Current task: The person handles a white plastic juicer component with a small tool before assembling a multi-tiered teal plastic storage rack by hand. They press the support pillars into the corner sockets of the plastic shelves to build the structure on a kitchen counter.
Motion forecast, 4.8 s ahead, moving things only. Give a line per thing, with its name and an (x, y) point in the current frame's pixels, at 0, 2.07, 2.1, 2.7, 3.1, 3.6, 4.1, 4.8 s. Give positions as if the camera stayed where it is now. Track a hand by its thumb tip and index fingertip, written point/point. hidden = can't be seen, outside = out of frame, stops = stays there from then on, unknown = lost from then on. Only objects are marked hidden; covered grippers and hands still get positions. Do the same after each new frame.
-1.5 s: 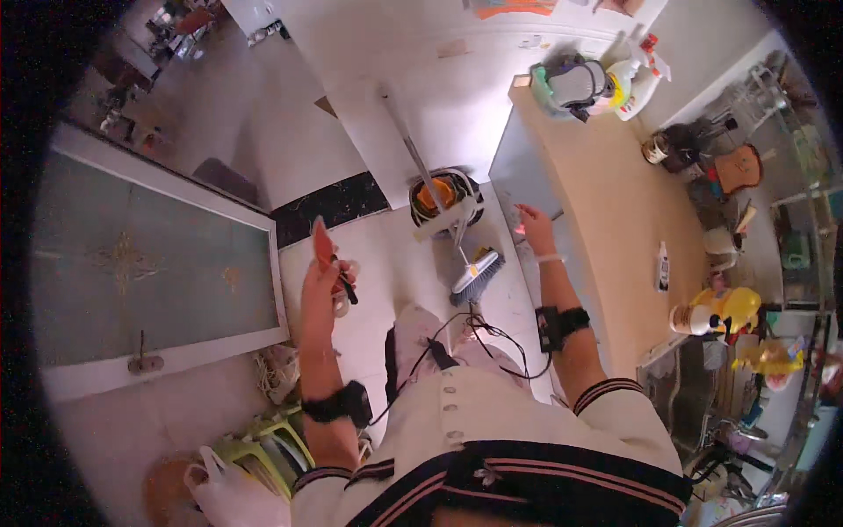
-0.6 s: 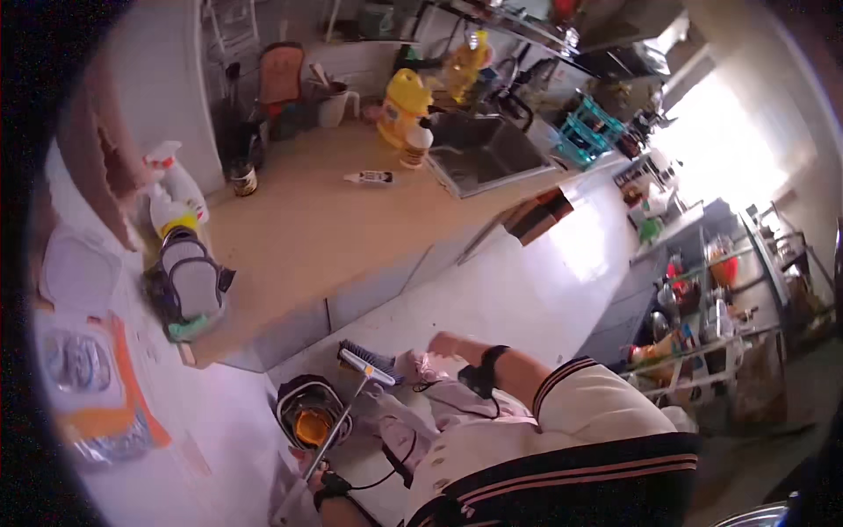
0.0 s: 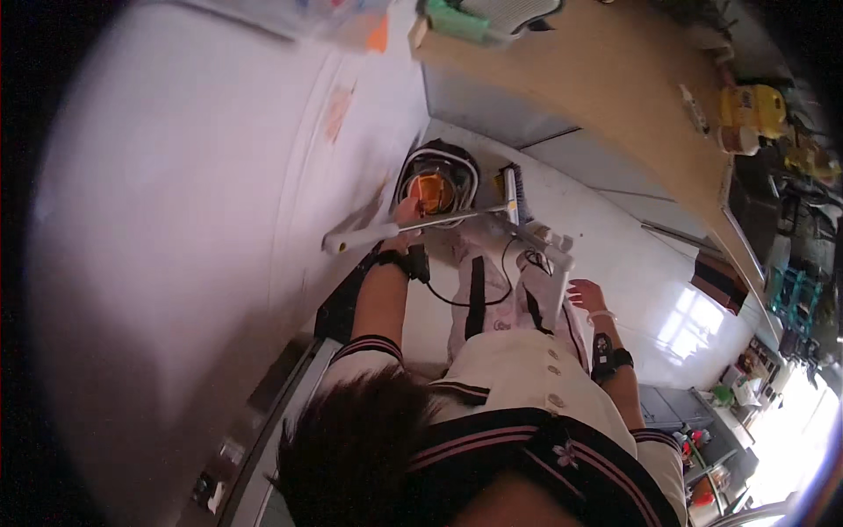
teal three-tier plastic rack: (794, 298) (794, 298) (794, 298) (794, 298) (794, 298) (794, 298) (794, 298) (789, 282)
small white looped-handle brush: hidden hidden hidden (596, 211) (648, 116) (675, 123) stops
flat pinkish-orange piece: (416, 192) (448, 179) (448, 179) hidden hidden hidden hidden hidden
left hand: (409, 196)/(418, 194) (421, 270)/(424, 275) (427, 270)/(428, 276) (588, 216)/(593, 210) (638, 126)/(645, 124) (705, 173)/(709, 166) (780, 280)/(783, 276) (773, 269)/(773, 266)
right hand: (577, 279)/(569, 278) (575, 296)/(570, 291) (575, 298)/(570, 293) (585, 347)/(578, 343) (628, 327)/(624, 326) (698, 310)/(696, 307) (754, 318)/(754, 315) (751, 314)/(750, 310)

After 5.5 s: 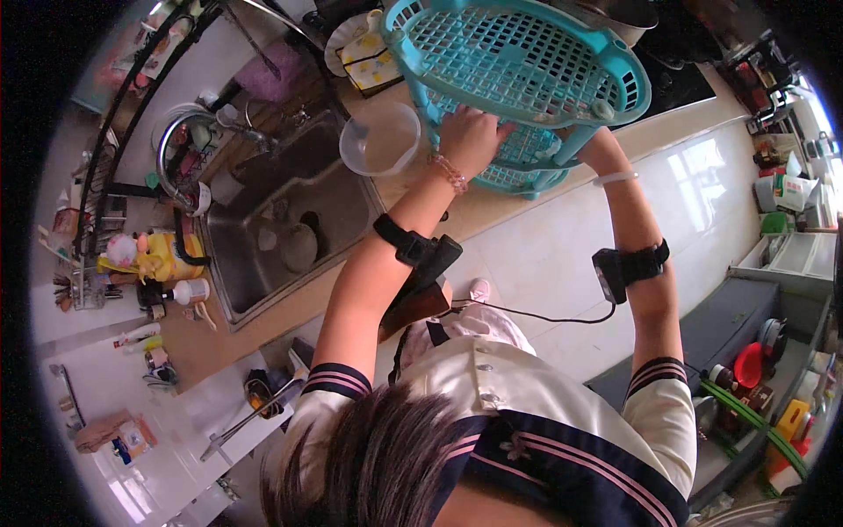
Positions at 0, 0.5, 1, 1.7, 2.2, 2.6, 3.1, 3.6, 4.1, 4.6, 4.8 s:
teal three-tier plastic rack: (514, 86) (511, 92) (517, 98) (520, 92) (523, 87) (513, 79) (526, 94) (483, 78) (526, 88) (534, 79) (545, 79)
left hand: (507, 120)/(499, 113) (475, 130)/(476, 132) (475, 129)/(476, 129) (473, 131)/(476, 131) (488, 126)/(490, 122) (422, 194)/(430, 187) (484, 208)/(476, 205) (491, 193)/(485, 188) (457, 201)/(455, 198) (473, 207)/(466, 199) (477, 214)/(472, 205)
right hand: (548, 118)/(541, 98) (556, 99)/(545, 82) (584, 103)/(553, 86) (559, 120)/(541, 97) (554, 145)/(551, 127) (539, 124)/(542, 119) (605, 229)/(617, 230) (586, 185)/(585, 179) (574, 199)/(567, 191) (485, 161)/(501, 143) (499, 160)/(511, 148)

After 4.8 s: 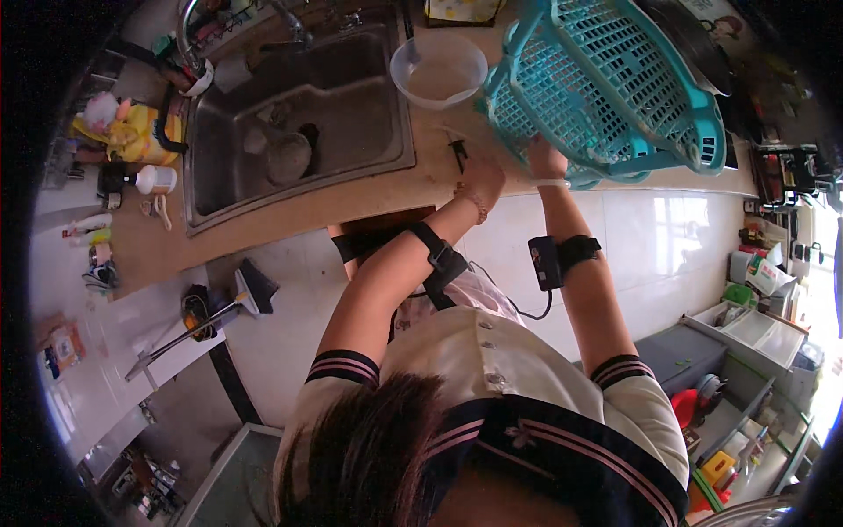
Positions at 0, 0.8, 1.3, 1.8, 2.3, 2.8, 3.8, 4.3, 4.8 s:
left hand: (487, 178)/(484, 168) (478, 160)/(480, 151) (447, 174)/(445, 154) (427, 189)/(423, 167) (463, 207)/(463, 175) (481, 187)/(479, 201) (459, 209)/(464, 218) (438, 202)/(445, 212) (436, 202)/(444, 212)
right hand: (523, 136)/(538, 129) (543, 129)/(550, 125) (536, 129)/(543, 126) (529, 120)/(536, 123) (550, 136)/(554, 134) (482, 181)/(478, 172) (517, 159)/(515, 152) (526, 151)/(521, 142) (530, 143)/(525, 144)

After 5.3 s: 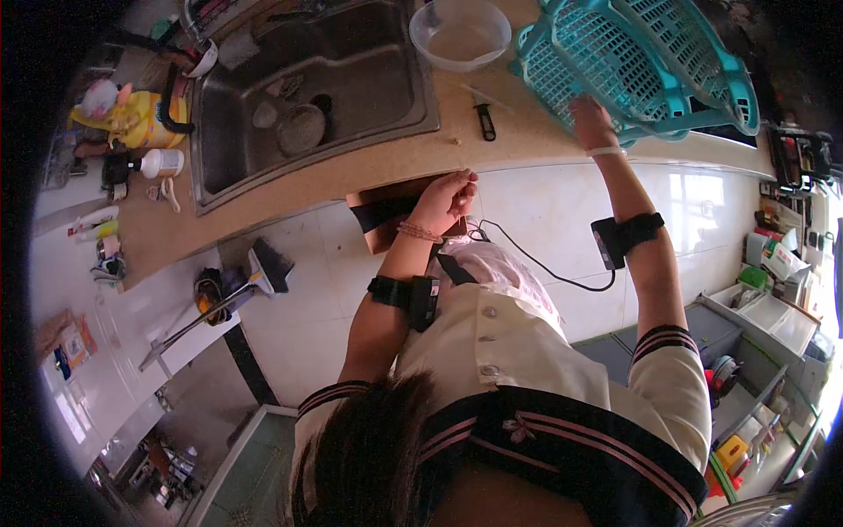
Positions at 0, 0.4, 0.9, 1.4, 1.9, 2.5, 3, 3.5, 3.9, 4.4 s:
teal three-tier plastic rack: (632, 63) (633, 69) (633, 69) (633, 66) (626, 54) (626, 54) (632, 55) (625, 46) (614, 56) (614, 56)
left hand: (465, 171)/(471, 179) (481, 156)/(493, 159) (473, 161)/(482, 174) (457, 159)/(468, 171) (461, 162)/(474, 165) (353, 244)/(366, 242) (343, 264)/(352, 261) (373, 244)/(384, 242) (365, 239)/(380, 233) (293, 352)/(302, 349)
right hand: (574, 110)/(570, 106) (506, 170)/(513, 157) (568, 103)/(565, 94) (559, 104)/(556, 100) (522, 129)/(521, 132) (362, 237)/(365, 229) (573, 102)/(577, 104) (570, 93)/(574, 94) (463, 161)/(456, 161) (281, 348)/(282, 340)

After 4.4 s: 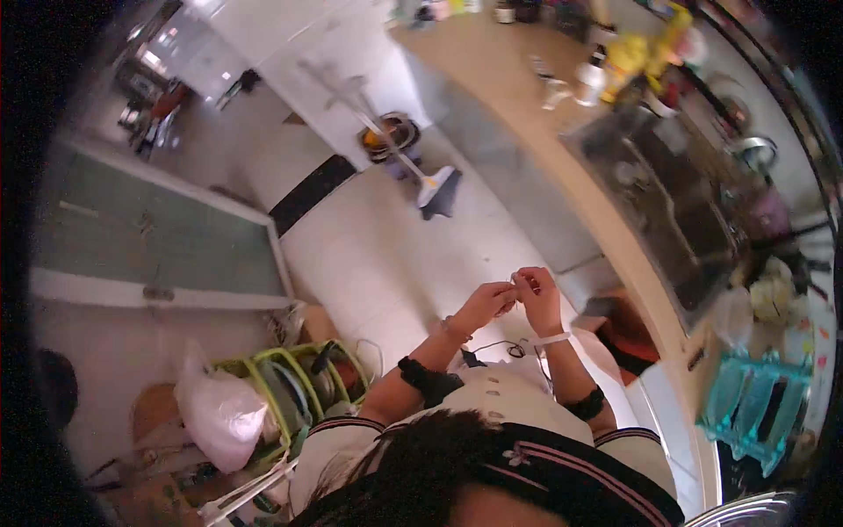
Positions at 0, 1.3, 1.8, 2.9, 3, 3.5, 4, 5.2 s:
teal three-tier plastic rack: (753, 406) (753, 406) (753, 406) (753, 406) (753, 406) (766, 401) (784, 376) (661, 159)
left hand: (514, 289)/(517, 299) (371, 112)/(371, 112) (372, 39)/(381, 25) (772, 187)/(797, 149) (759, 239)/(778, 205) (701, 309)/(714, 287) (752, 350)/(771, 324) (634, 151)/(633, 130)
right hand: (516, 276)/(519, 273) (448, 189)/(451, 194) (432, 244)/(436, 248) (664, 416)/(673, 422) (725, 429)/(739, 439) (774, 429)/(780, 424) (783, 443)/(795, 435) (746, 204)/(756, 199)

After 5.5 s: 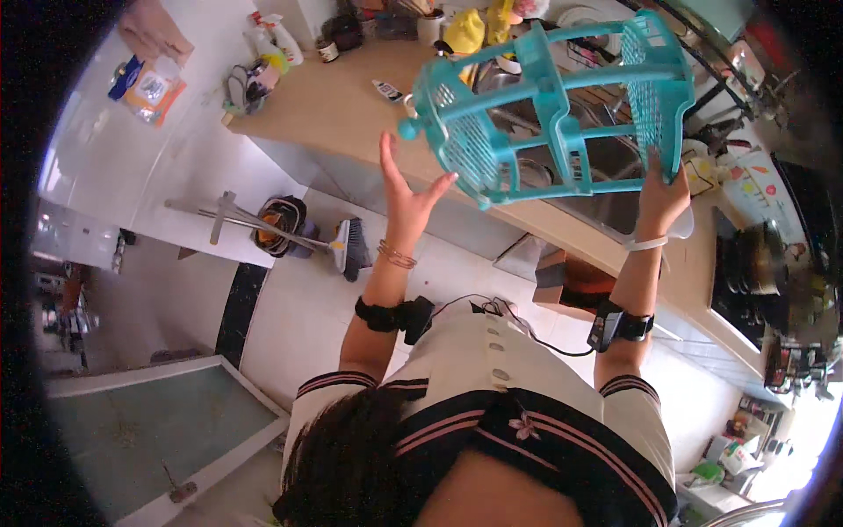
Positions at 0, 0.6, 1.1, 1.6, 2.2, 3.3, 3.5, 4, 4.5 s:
teal three-tier plastic rack: (553, 112) (575, 137) (551, 149) (524, 150) (502, 148) (543, 156) (555, 157) (575, 155) (556, 155)
left hand: (452, 169)/(394, 132) (449, 168)/(446, 141) (436, 150)/(430, 143) (417, 143)/(414, 138) (379, 153)/(370, 135) (548, 156)/(546, 115) (583, 156)/(579, 128) (607, 177)/(612, 162) (596, 172)/(594, 158)
right hand: (652, 152)/(664, 147) (661, 185)/(670, 186) (626, 204)/(635, 207) (588, 226)/(602, 220) (608, 200)/(607, 194) (609, 222)/(621, 218) (622, 222)/(636, 218) (631, 177)/(637, 196) (625, 169)/(631, 188)

